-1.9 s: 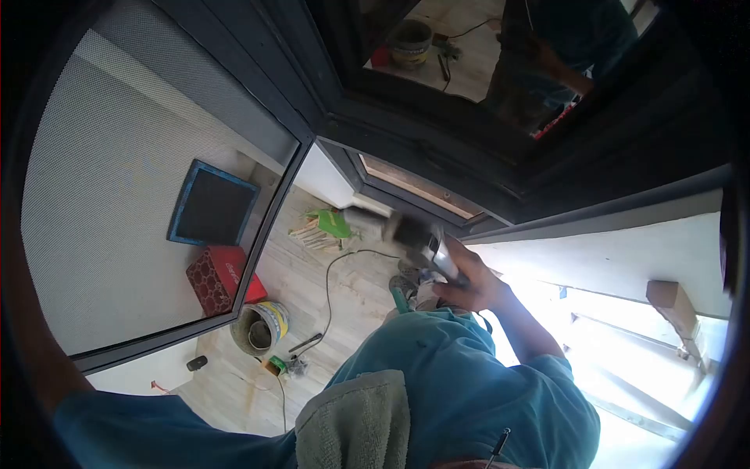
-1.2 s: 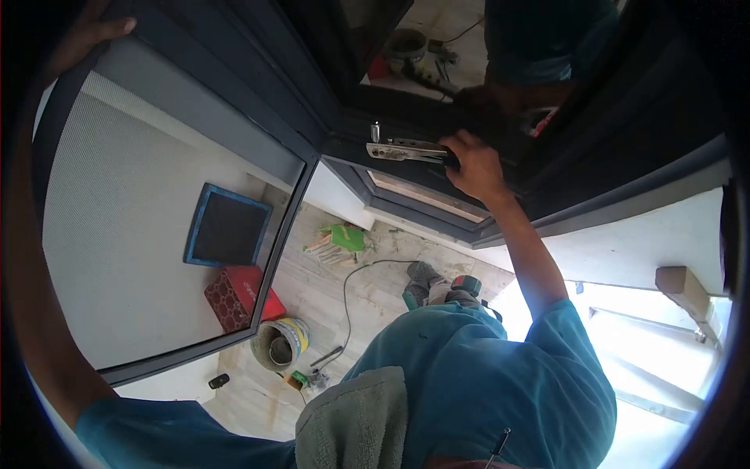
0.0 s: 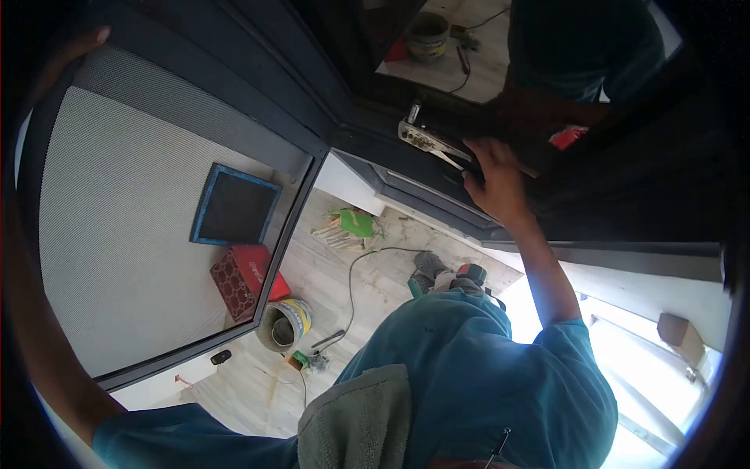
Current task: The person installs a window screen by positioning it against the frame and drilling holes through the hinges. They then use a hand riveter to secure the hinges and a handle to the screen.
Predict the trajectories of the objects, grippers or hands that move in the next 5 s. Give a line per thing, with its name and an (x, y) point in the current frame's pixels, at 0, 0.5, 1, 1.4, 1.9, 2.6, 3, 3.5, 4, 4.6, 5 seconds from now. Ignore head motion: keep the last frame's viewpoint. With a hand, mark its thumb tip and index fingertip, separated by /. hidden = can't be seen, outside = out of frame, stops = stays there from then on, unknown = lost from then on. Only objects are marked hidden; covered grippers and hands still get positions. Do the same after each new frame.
green electric drill: (417, 288) (417, 288) (417, 288) (417, 288) (417, 288) (417, 288) (416, 303) (423, 262) (428, 192) (423, 140) (415, 145)
framed mesh window screen: (158, 223) (168, 205) (172, 194) (169, 192) (190, 189) (230, 193) (233, 186) (235, 182) (237, 190) (232, 191) (228, 192)
right hand: (466, 174)/(465, 145) (321, 136)/(316, 129) (315, 137)/(313, 133) (316, 138)/(314, 136) (314, 132)/(317, 132) (398, 307)/(389, 301) (415, 335)/(413, 333) (437, 290)/(430, 279) (447, 273)/(419, 229) (406, 230)/(405, 174) (398, 224)/(397, 169)

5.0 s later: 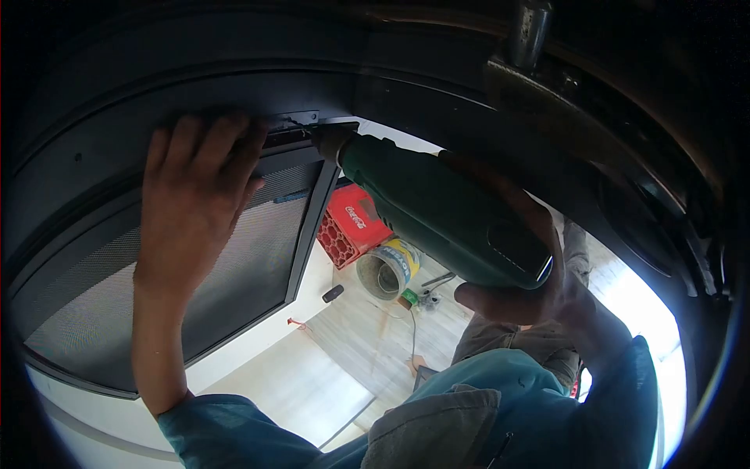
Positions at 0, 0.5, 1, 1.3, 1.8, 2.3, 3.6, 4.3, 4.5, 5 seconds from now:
green electric drill: (443, 211) (169, 230) (330, 246) (378, 283) (404, 285) (567, 308) (525, 348) stops
framed mesh window screen: (187, 256) (181, 256) (184, 266) (188, 272) (184, 270) (185, 271) (130, 330) (171, 282) (174, 277) (175, 274)
left hand: (246, 185)/(257, 127) (245, 185)/(251, 132) (241, 180)/(250, 134) (246, 186)/(254, 133) (245, 187)/(250, 134) (237, 184)/(240, 135) (170, 222)/(150, 190) (238, 181)/(235, 145) stops
right hand: (463, 298)/(462, 158) (456, 316)/(445, 187) (448, 320)/(442, 205) (452, 322)/(451, 186) (469, 322)/(474, 199) (556, 327)/(545, 303) outside (306, 145)/(295, 138) (304, 127)/(296, 121) (297, 131)/(291, 124)

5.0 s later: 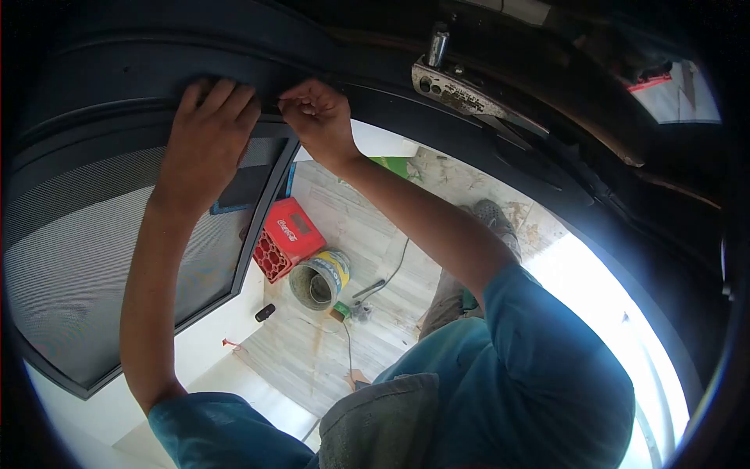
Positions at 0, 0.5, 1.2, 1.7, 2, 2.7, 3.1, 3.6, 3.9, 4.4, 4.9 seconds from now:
metal hand riveter: (504, 116) (504, 116) (492, 126) (433, 271) (389, 215) (351, 172) (353, 170) (353, 170) (350, 171) (327, 185) (319, 175)
framed mesh window screen: (146, 234) (139, 240) (129, 248) (115, 253) (121, 251) (130, 252) (129, 253) (132, 251) (132, 253) (130, 258) (124, 254)
left hand: (243, 133)/(251, 103) (243, 133)/(252, 104) (243, 127)/(251, 102) (244, 119)/(249, 106) (244, 119)/(248, 108) (240, 127)/(256, 96) (239, 130)/(253, 101) (239, 129)/(253, 99) (243, 130)/(257, 99) (266, 154)/(265, 123) (301, 212)/(308, 223)
right hand: (283, 107)/(281, 101) (292, 127)/(284, 98) (484, 137)/(484, 85) (453, 280)/(447, 260) (402, 217)/(407, 203) (347, 148)/(351, 151) (348, 146)/(350, 149) (346, 146)/(351, 150) (342, 148)/(349, 151) (309, 164)/(318, 156) (292, 181)/(290, 174)

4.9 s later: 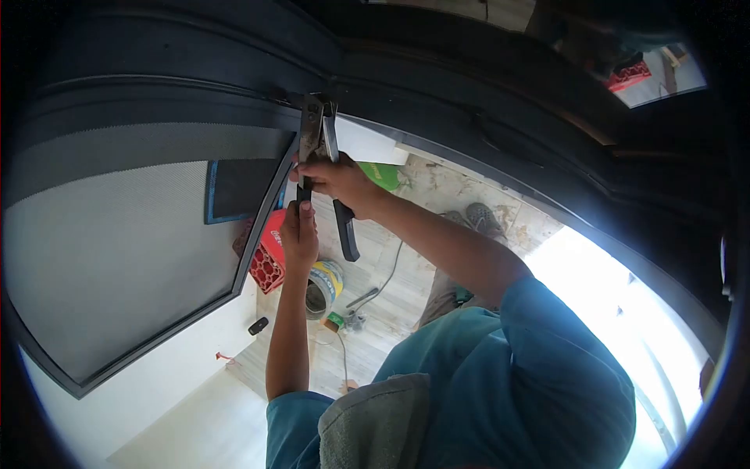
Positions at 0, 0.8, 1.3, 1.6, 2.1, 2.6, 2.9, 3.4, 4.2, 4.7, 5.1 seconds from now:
metal hand riveter: (322, 166) (319, 170) (342, 158) (333, 161) (326, 165) (331, 159) (358, 176) (492, 233) (517, 265) (532, 273) (551, 276)
framed mesh window screen: (135, 234) (139, 218) (132, 232) (135, 234) (115, 236) (124, 217) (144, 209) (141, 218) (170, 325) hidden hidden
left hand: (305, 202)/(310, 215) (250, 131)/(256, 88) (248, 128)/(254, 88) (250, 124)/(254, 88) (262, 135)/(264, 99) (261, 132)/(262, 95) (268, 131)/(266, 96) (151, 317)/(134, 341) outside/(300, 456) (647, 394)/(641, 437) unknown
right hand: (299, 170)/(296, 166) (293, 167)/(293, 175) (353, 187)/(344, 182) (319, 174)/(309, 170) (327, 174)/(305, 168) (311, 170)/(307, 169) (335, 189)/(342, 189) (489, 247)/(490, 237) (520, 277)/(524, 272) (532, 290)/(537, 281) (544, 290)/(548, 282)

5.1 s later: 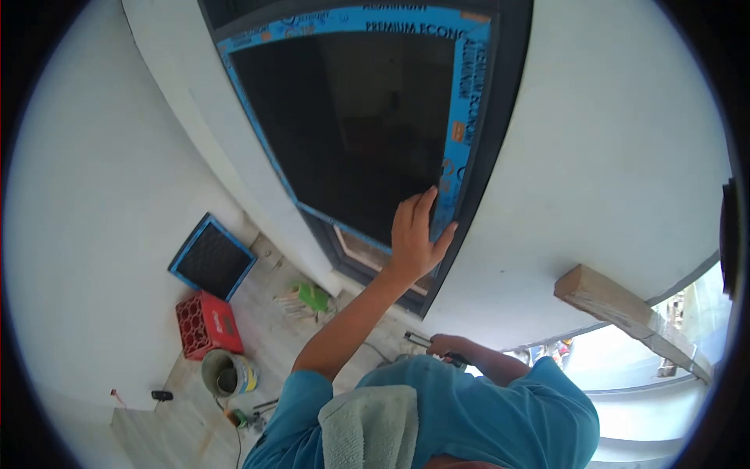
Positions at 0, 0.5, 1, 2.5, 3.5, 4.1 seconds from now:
framed mesh window screen: (357, 129) (355, 124) (372, 129) (351, 150) (251, 190) (237, 219)
left hand: (452, 223)/(432, 187) (454, 224)/(440, 193) (436, 261)/(422, 243) (399, 274)/(408, 266) (356, 307)/(374, 303) (344, 311)/(369, 309)
right hand: (426, 354)/(431, 353) (425, 351)/(433, 353) (435, 364)/(440, 357) (439, 351)/(448, 346) stops

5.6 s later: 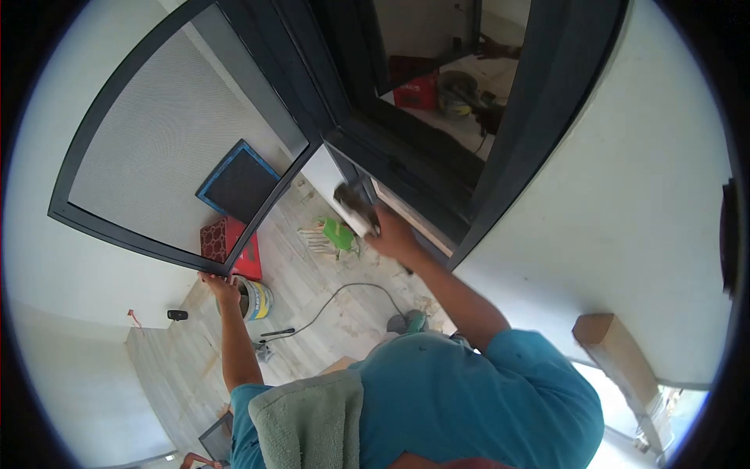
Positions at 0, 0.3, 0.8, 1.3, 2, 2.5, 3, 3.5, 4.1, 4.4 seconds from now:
metal hand riveter: (368, 219) (399, 171) (414, 173) hidden hidden hidden (414, 168) (414, 168) hidden hidden
green electric drill: (415, 322) (415, 322) (415, 322) (398, 379) (374, 382) (384, 378) (373, 316) (336, 197) (241, 0) outside
framed mesh window screen: (182, 147) (186, 139) (190, 164) (240, 203) (368, 249) (278, 211) (187, 127) (187, 106) (179, 84) (184, 83)
left hand: (197, 272)/(213, 263) (194, 266)/(212, 256) (217, 293)/(232, 280) (272, 319)/(261, 302) (357, 296)/(356, 270) (299, 313)/(285, 298) (203, 259)/(199, 251) (171, 210)/(158, 211) outside outside
right hand: (367, 237)/(374, 215) (401, 188)/(406, 165) (417, 178)/(420, 161) (382, 382)/(373, 375) (365, 401)/(363, 394) (372, 394)/(369, 391) (385, 335)/(389, 318) (359, 235)/(353, 209) (282, 65)/(305, 21) (274, 45)/(291, 4)

